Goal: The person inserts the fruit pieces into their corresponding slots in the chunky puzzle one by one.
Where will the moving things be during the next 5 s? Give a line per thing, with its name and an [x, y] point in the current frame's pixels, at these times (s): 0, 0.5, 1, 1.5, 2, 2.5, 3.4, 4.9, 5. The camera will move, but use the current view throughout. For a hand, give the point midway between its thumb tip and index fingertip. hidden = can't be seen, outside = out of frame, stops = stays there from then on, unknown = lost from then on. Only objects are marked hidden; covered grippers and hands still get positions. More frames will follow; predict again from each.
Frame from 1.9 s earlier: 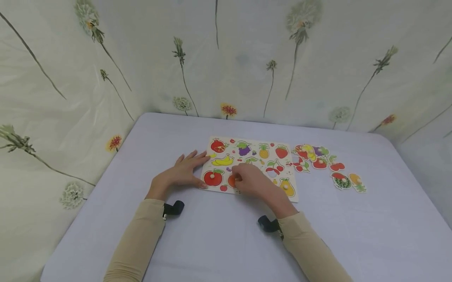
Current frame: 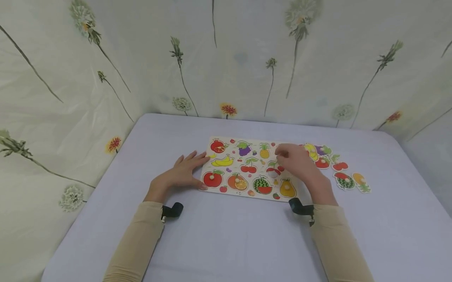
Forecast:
red and white lychee puzzle piece: [302, 167] [302, 167] [302, 167] [302, 167] [301, 167] [300, 163] [291, 164] [272, 168] [272, 168]
right hand: [282, 155] [292, 155] [300, 155] [304, 159] [306, 163] [308, 165] [297, 163] [282, 169] [282, 169]

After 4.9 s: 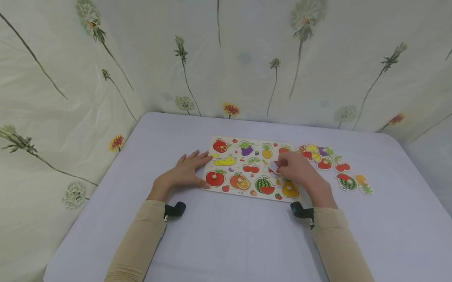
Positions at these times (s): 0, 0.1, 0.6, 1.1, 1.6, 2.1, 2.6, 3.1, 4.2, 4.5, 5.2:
right hand: [284, 169] [284, 169] [284, 168] [283, 167] [284, 166] [282, 167] [280, 169] [281, 169] [291, 160] [301, 155] [318, 151]

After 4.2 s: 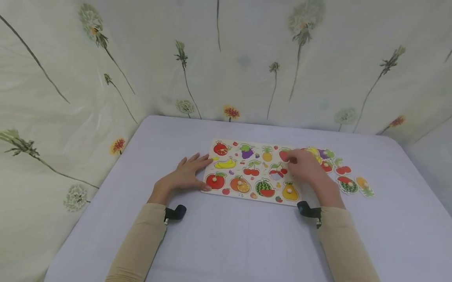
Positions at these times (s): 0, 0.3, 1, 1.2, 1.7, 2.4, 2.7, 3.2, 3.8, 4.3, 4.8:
yellow banana puzzle piece: [314, 154] [313, 153] [311, 152] [312, 153] [314, 158] [314, 159] [312, 158] [301, 158] [278, 164] [264, 164] [254, 165]
right hand: [292, 162] [301, 157] [318, 153] [319, 152] [319, 155] [320, 155] [319, 154] [308, 155] [286, 160] [271, 160] [264, 161]

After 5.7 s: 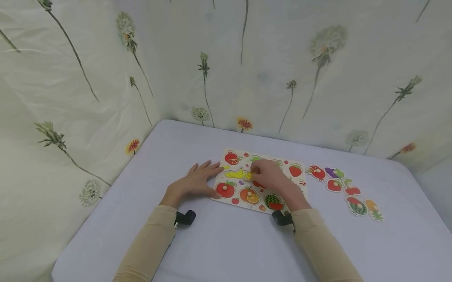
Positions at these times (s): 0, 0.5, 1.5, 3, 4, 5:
yellow banana puzzle piece: [249, 176] [239, 175] [231, 173] [231, 173] [235, 174] [235, 174]
right hand: [257, 174] [250, 174] [241, 172] [241, 172] [248, 169] [289, 156]

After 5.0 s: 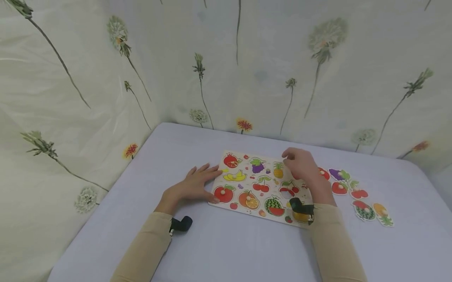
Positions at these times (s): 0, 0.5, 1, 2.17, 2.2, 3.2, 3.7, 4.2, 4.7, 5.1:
red pomegranate puzzle piece: [323, 174] [323, 174] [323, 174] [317, 174] [318, 174] [314, 171] [309, 172] [297, 173] [281, 172] [271, 171]
right hand: [290, 158] [309, 157] [320, 165] [322, 172] [322, 172] [318, 170] [314, 169] [305, 171] [290, 170] [279, 169]

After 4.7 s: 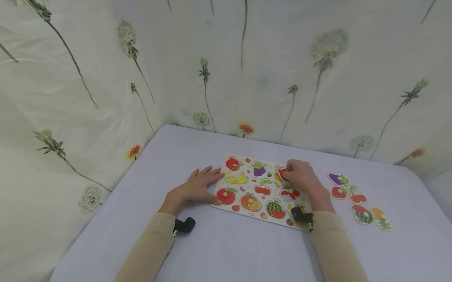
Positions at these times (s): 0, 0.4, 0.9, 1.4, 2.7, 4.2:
red pomegranate puzzle piece: [283, 175] [274, 173] [264, 172] [253, 170] [237, 166] [232, 163]
right hand: [291, 174] [280, 172] [270, 171] [261, 170] [246, 166] [242, 162]

